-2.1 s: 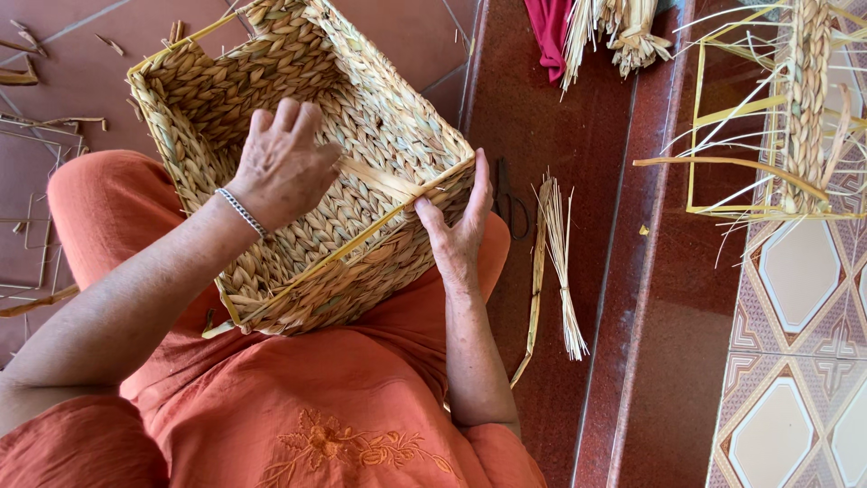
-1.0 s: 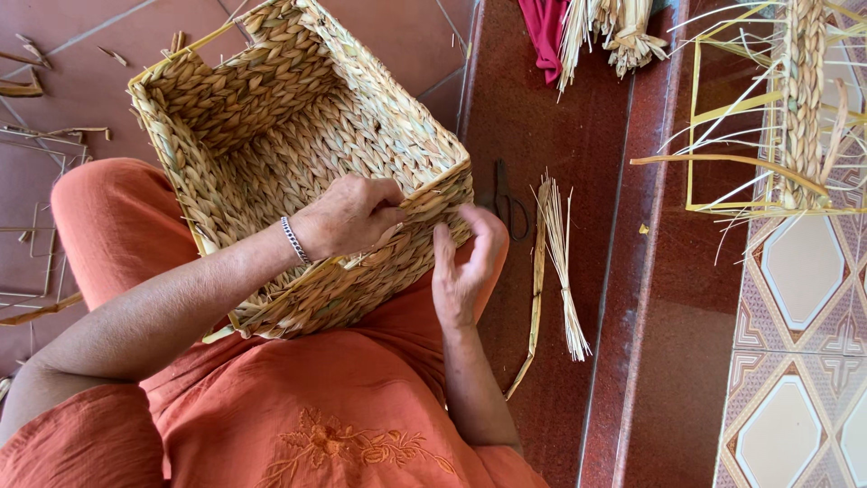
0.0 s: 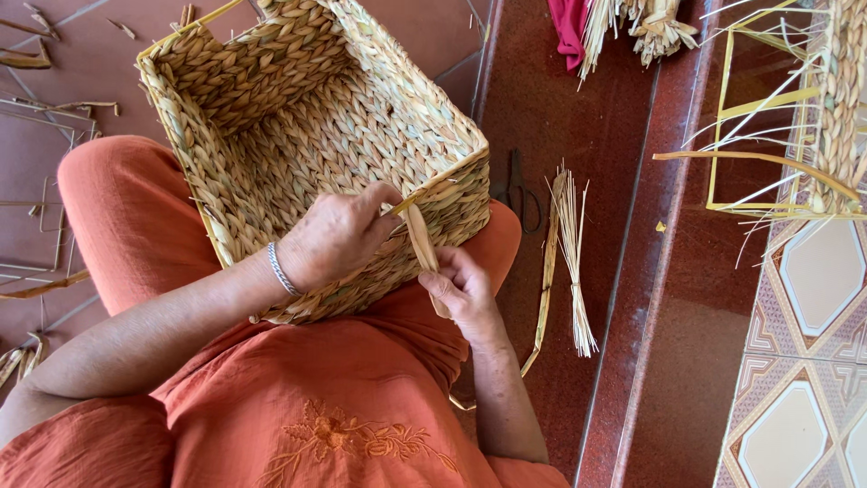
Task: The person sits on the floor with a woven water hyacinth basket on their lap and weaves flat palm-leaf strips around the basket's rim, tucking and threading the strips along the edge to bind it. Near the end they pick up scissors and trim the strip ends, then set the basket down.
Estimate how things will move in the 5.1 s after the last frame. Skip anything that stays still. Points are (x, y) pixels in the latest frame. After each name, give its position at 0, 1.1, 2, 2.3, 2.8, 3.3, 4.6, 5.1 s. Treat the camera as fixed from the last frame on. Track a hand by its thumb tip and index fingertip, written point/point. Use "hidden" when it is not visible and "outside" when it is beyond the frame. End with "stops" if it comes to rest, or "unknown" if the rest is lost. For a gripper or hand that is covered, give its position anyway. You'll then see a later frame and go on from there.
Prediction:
flat palm-leaf strip: (423, 247) (418, 271) (381, 175) (408, 213) (393, 232) (404, 242) (379, 224) (377, 243)
left hand: (392, 219)/(390, 197) (407, 251)/(420, 220) (378, 202)/(362, 171) (398, 236)/(417, 181) (397, 213)/(405, 190) (385, 232)/(382, 210) (364, 226)/(367, 220) (355, 221)/(359, 217)
right hand: (428, 276)/(429, 279) (442, 288)/(420, 307) (402, 192)/(431, 180) (447, 191)/(451, 169) (379, 254)/(393, 239) (410, 275)/(411, 272) (393, 253)/(395, 226) (365, 256)/(372, 254)

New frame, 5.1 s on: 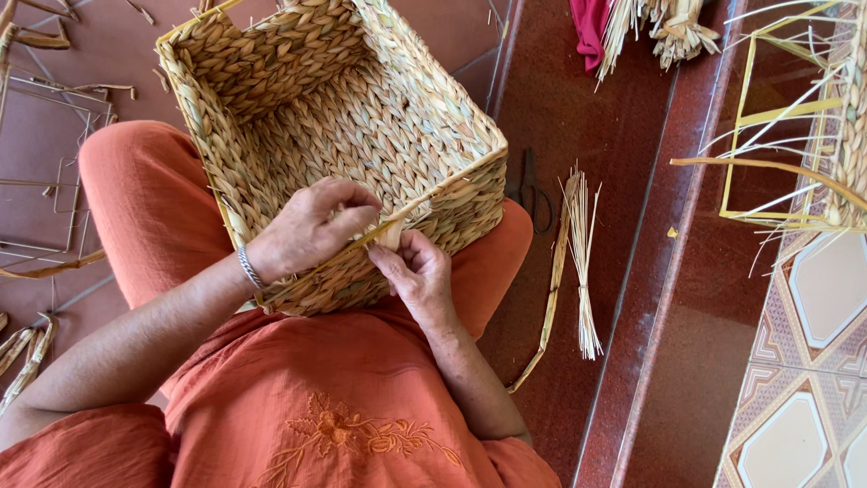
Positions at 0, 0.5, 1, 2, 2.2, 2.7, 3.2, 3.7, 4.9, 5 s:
flat palm-leaf strip: (389, 237) (400, 263) (393, 253) (383, 230) (380, 235) (381, 265) hidden hidden hidden hidden
left hand: (368, 214)/(371, 211) (418, 215)/(399, 210) (390, 207)/(402, 190) (365, 231)/(366, 214) (356, 193)/(358, 183) (413, 213)/(393, 222) (358, 273)/(382, 237) (364, 225)/(367, 214) (376, 258)/(365, 215) (372, 249)/(360, 236)
right hand: (376, 250)/(383, 248) (382, 271)/(394, 277) (376, 278)/(399, 291) (377, 250)/(374, 226) (372, 247)/(377, 245) (368, 276)/(381, 271) (365, 266)/(384, 271) (431, 244)/(430, 253) (360, 273)/(370, 279) (348, 273)/(360, 275)

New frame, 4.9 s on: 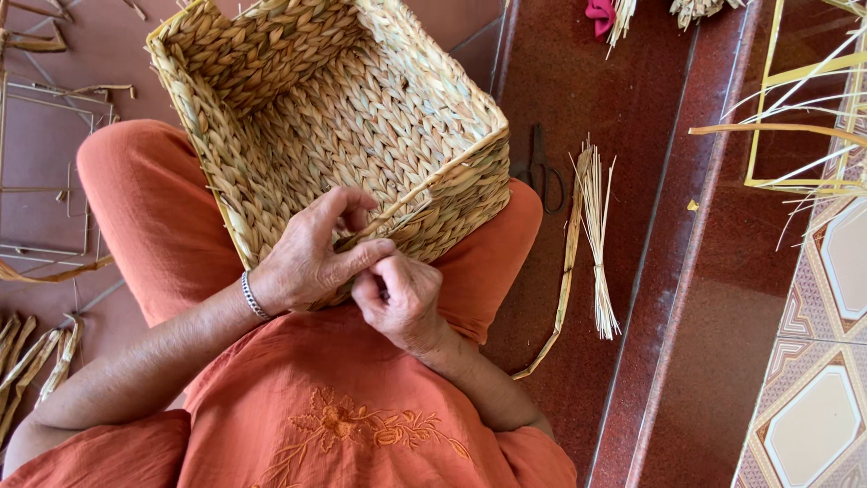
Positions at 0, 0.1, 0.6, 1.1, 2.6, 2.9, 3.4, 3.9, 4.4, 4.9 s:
woven water hyacinth basket: (329, 140) (328, 139) (328, 143) (331, 141) (326, 135) (331, 132) (326, 132) (328, 131) (361, 116) (388, 90)
black metal scissors: (538, 168) (538, 168) (538, 168) (538, 168) (543, 200) (516, 227) (477, 202) (523, 213) hidden hidden
left hand: (381, 248)/(369, 205) (377, 239)/(365, 226) (395, 264)/(390, 204) (364, 240)/(360, 234) (350, 236)/(359, 248) (364, 239)/(353, 214) (365, 233)/(352, 228) (366, 234)/(356, 226) (416, 192)/(403, 197) (481, 146)/(470, 148)
right hand: (366, 265)/(376, 270) (354, 265)/(365, 267) (434, 233)/(435, 226) (542, 200)/(543, 197) (534, 212)/(563, 203) (482, 254)/(527, 216) (450, 217)/(492, 187) (502, 217)/(536, 200) (563, 208)/(582, 200) (515, 170)/(533, 133)

